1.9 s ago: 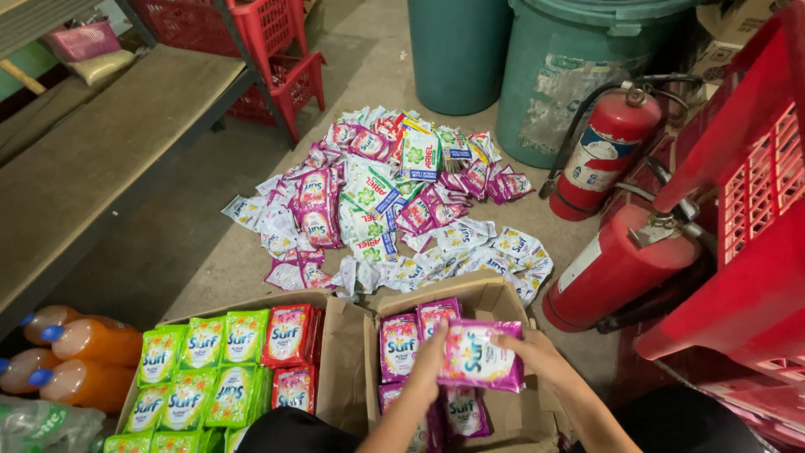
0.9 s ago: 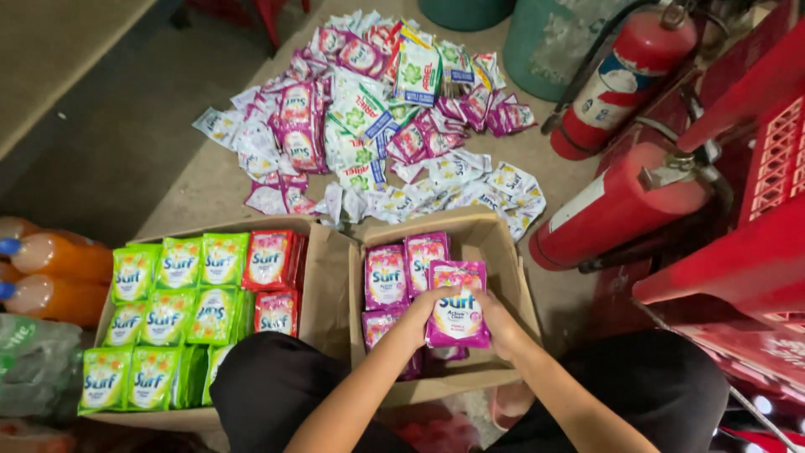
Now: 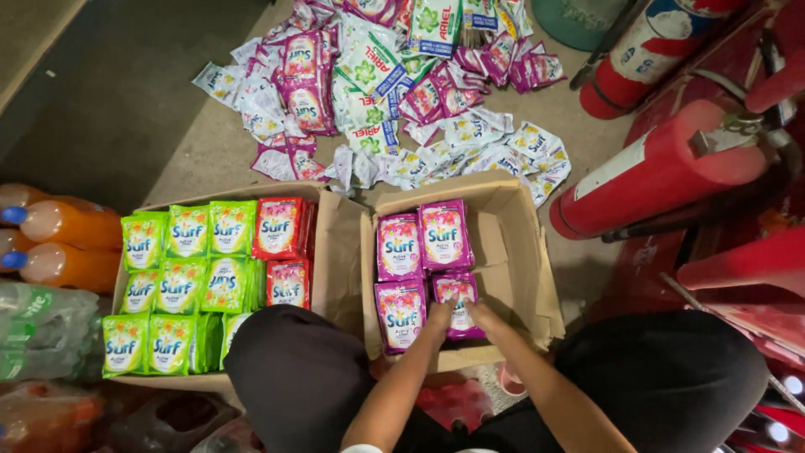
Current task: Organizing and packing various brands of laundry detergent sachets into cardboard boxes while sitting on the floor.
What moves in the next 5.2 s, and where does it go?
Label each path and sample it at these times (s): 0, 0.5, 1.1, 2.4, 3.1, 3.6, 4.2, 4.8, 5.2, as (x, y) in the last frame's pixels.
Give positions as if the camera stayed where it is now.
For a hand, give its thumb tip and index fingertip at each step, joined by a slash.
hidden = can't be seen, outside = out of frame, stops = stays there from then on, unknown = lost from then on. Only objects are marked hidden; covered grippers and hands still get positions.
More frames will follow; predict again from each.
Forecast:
left hand: (458, 293)/(459, 299) (457, 304)/(455, 297) (461, 297)/(438, 288) (484, 331)/(473, 305) (476, 324)/(465, 311) (417, 311)/(390, 289) (409, 312)/(397, 277) (420, 252)/(411, 225) (416, 239)/(401, 217)
right hand: (466, 295)/(466, 300) (459, 297)/(464, 299) (455, 291)/(457, 285) (478, 272)/(461, 283) (477, 271)/(477, 283) (431, 285)/(421, 292) (443, 274)/(443, 278) (428, 248)/(432, 218) (428, 246)/(430, 215)

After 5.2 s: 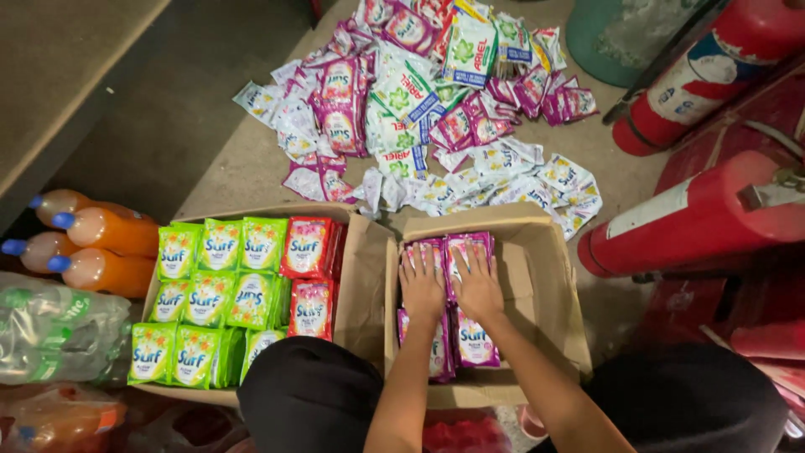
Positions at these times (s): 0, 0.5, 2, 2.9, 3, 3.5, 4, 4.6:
strip of purple Surf sachets: (317, 180) (317, 180) (314, 185) (448, 131) (489, 170) (507, 260) (521, 254) (521, 257)
left hand: (441, 270)/(427, 246) (407, 210)/(406, 204) (327, 193)/(322, 196) (405, 136)/(439, 137) (413, 139)/(463, 132) (464, 198)/(484, 195) (527, 265)/(533, 247) (522, 257)/(516, 245)
right hand: (453, 278)/(456, 247) (441, 226)/(441, 214) (346, 202)/(341, 206) (481, 83)/(468, 56) (551, 141)/(530, 111) (531, 299)/(542, 299) (567, 241)/(554, 239) (547, 252)/(551, 237)

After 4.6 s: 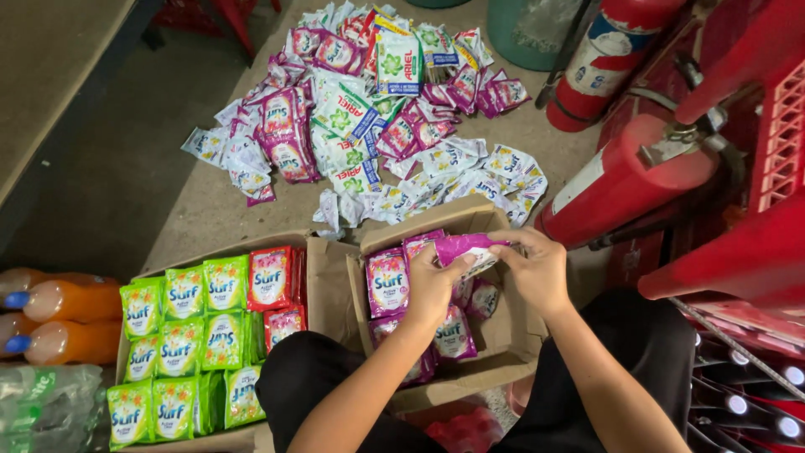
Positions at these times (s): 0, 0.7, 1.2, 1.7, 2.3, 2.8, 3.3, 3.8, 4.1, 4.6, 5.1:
strip of purple Surf sachets: (470, 259) (473, 258) (484, 271) (492, 296) (526, 263) (486, 238) (478, 245) (478, 265) (482, 261) (484, 264) (487, 268)
left hand: (472, 259)/(465, 249) (468, 246)/(439, 228) (470, 250)/(462, 248) (472, 251)/(494, 262) (491, 271)/(494, 274) (469, 243)/(469, 250) (470, 243)/(459, 250) (459, 238)/(466, 238) (481, 261)/(473, 240) (480, 262)/(470, 237) (478, 260)/(474, 249)
right hand: (493, 249)/(493, 236) (500, 245)/(503, 239) (506, 242)/(505, 239) (521, 261)/(523, 265) (559, 209)/(539, 212) (496, 255)/(519, 213) (497, 257)/(497, 243) (490, 267)/(484, 247) (497, 258)/(492, 239) (502, 250)/(497, 243) (508, 249)/(505, 246)

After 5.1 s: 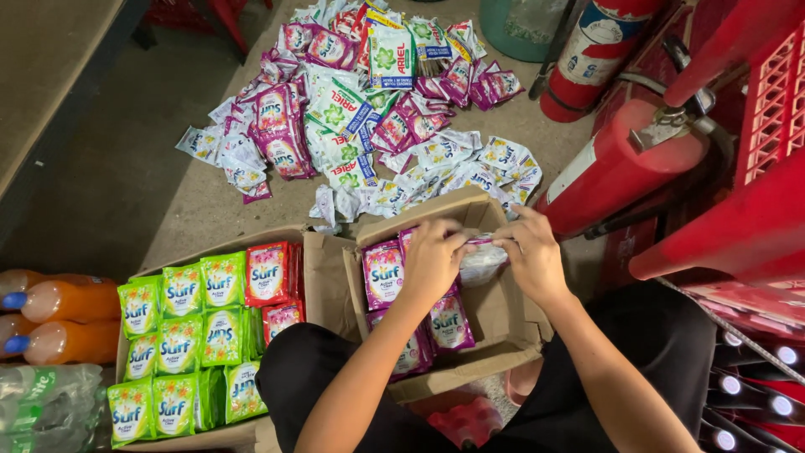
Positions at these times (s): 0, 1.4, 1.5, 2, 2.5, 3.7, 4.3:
strip of purple Surf sachets: (482, 257) (480, 278) (484, 276) (481, 277) (473, 273) (485, 270) (450, 288)
left hand: (473, 249)/(468, 239) (487, 279)/(490, 257) (489, 282)/(484, 250) (487, 280)/(485, 253) (479, 273)/(477, 249) (467, 250)/(462, 245) (442, 231)/(462, 231)
right hand: (502, 238)/(499, 235) (526, 250)/(521, 222) (512, 259)/(527, 220) (505, 258)/(502, 234) (500, 256)/(495, 237) (515, 241)/(506, 241) (477, 329)/(474, 342)

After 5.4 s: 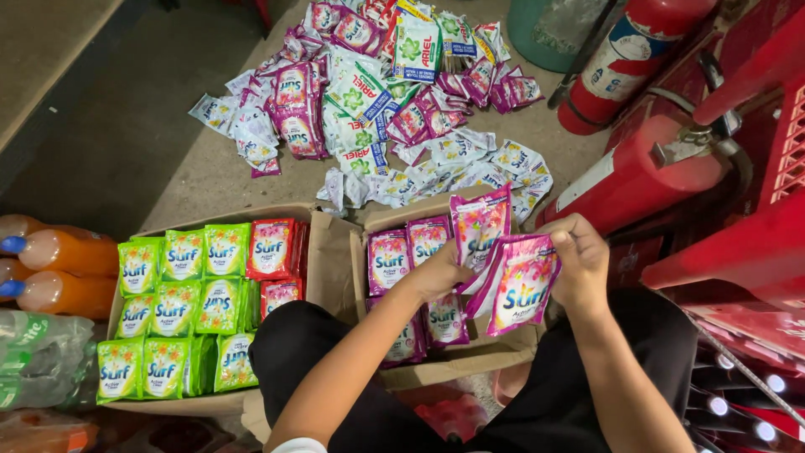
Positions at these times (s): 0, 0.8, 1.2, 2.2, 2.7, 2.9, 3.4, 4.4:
strip of purple Surf sachets: (503, 264) (508, 276) (500, 283) (470, 277) (477, 283) (475, 288) (469, 300) (464, 309)
left hand: (476, 277)/(491, 244) (486, 266)/(509, 272) (502, 272)/(487, 257) (471, 272)/(465, 257) (478, 269)/(480, 264) (479, 278)/(477, 268) (467, 286)/(470, 285) (470, 304)/(458, 298)
right hand: (558, 231)/(550, 237) (522, 227)/(517, 230) (507, 238)/(508, 237) (479, 277)/(486, 245) (489, 271)/(483, 266) (493, 267)/(477, 269) (487, 283)/(489, 279) (472, 297)/(466, 314)

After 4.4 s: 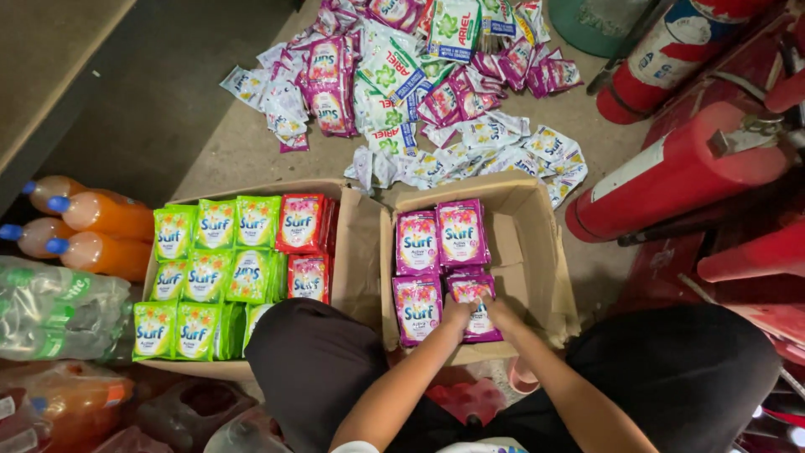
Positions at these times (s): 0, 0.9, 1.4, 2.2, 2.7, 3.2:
left hand: (479, 299)/(467, 291) (450, 300)/(453, 275) (434, 291)/(422, 263) stops
right hand: (482, 292)/(475, 308) (462, 291)/(482, 275) (441, 312)/(444, 281) stops

